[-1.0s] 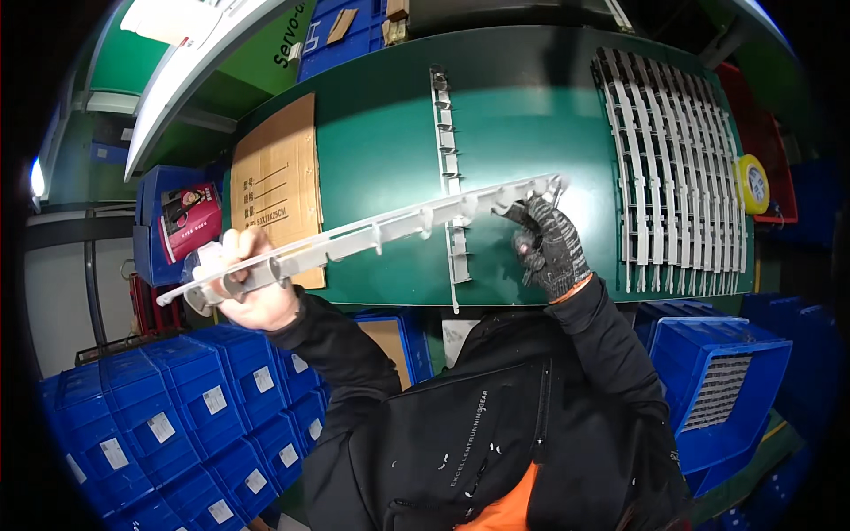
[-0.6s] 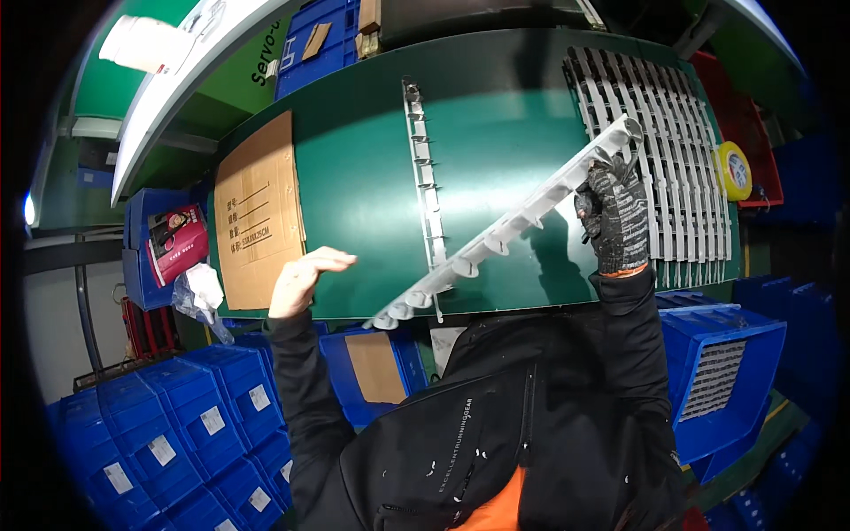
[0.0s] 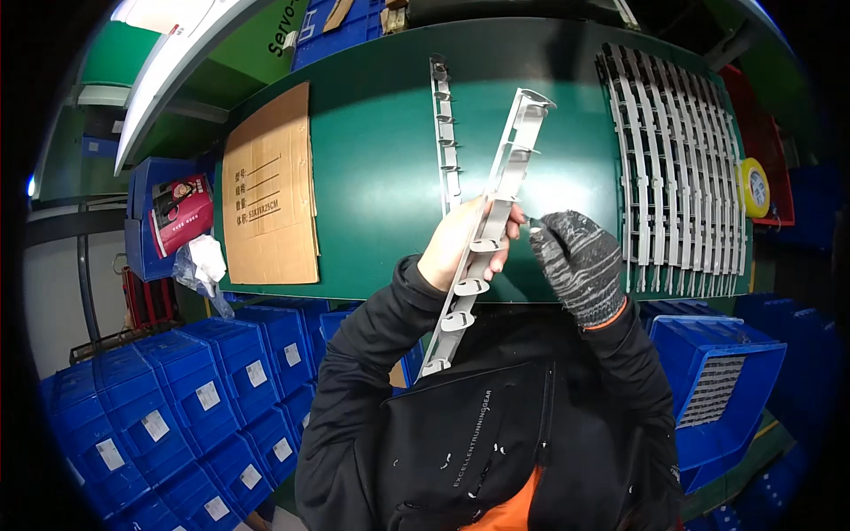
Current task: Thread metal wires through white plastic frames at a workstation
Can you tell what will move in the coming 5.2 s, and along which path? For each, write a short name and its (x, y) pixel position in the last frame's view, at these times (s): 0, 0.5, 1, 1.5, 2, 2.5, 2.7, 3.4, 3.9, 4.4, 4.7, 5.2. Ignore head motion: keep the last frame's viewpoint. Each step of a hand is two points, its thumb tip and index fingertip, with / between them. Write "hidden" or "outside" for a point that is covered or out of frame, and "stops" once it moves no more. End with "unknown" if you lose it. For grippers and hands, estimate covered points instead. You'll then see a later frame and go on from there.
long white plastic frame: (489, 226) (487, 229) (486, 229) (503, 214) (515, 205) (538, 219) (578, 188) (546, 158) (546, 162) (548, 166) (549, 164) (520, 168)
small metal trimming knife: (530, 220) (532, 212) (523, 213) (541, 198) hidden hidden hidden (516, 246) (526, 221) (542, 223) (531, 224) (551, 223)
left hand: (483, 192)/(519, 217) (483, 199)/(512, 217) (481, 199)/(509, 220) (500, 208)/(494, 223) (506, 215)/(490, 228) (500, 221)/(508, 215) (466, 249)/(476, 250) (479, 214)/(481, 243) (500, 221)/(510, 237) (493, 224)/(493, 245) (483, 228)/(492, 251) (524, 264)/(519, 242)
right hand: (544, 233)/(546, 225) (543, 226)/(549, 223) (534, 233)/(541, 227) (558, 211)/(546, 210) (541, 236)/(529, 246) (601, 176)/(590, 175) (683, 149)/(669, 142) (527, 259)/(525, 254) (537, 238)/(538, 231) (553, 229)/(537, 238) (539, 244)/(532, 245) (520, 229)/(537, 203)

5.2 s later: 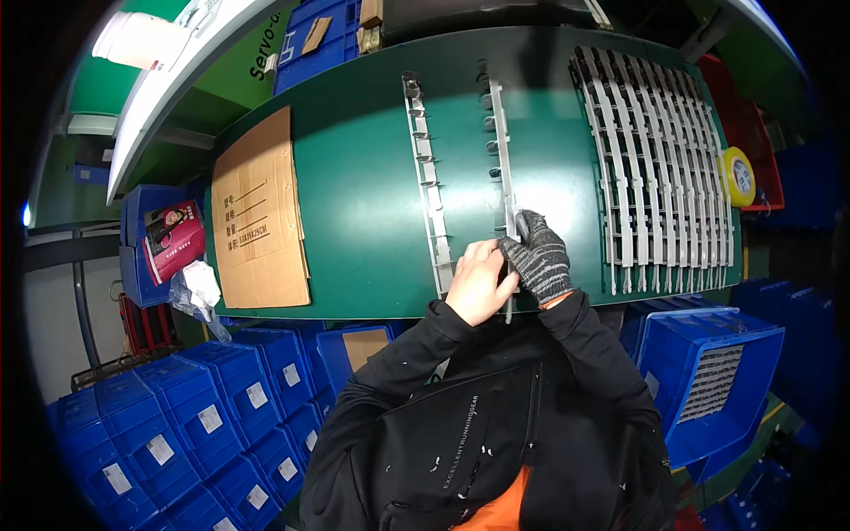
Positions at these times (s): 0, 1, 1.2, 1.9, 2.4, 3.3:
long white plastic frame: (503, 179) (543, 214) (562, 186) (542, 195) (552, 207) (541, 168)
long white plastic frame: (429, 183) (496, 216) (429, 173) (461, 180) (521, 204) (534, 171)
small metal trimming knife: (534, 234) (569, 230) (577, 224) (562, 219) (577, 230) hidden
left hand: (511, 274)/(505, 253) (489, 244)/(492, 221) (436, 218)/(430, 195) (454, 218)/(453, 196) (510, 238)/(512, 217) (530, 245)/(528, 236)
right hand: (505, 240)/(522, 213) (557, 254)/(549, 243) (563, 250)/(560, 230) (555, 242)/(549, 232) (565, 251)/(559, 238) (547, 247)/(561, 224)

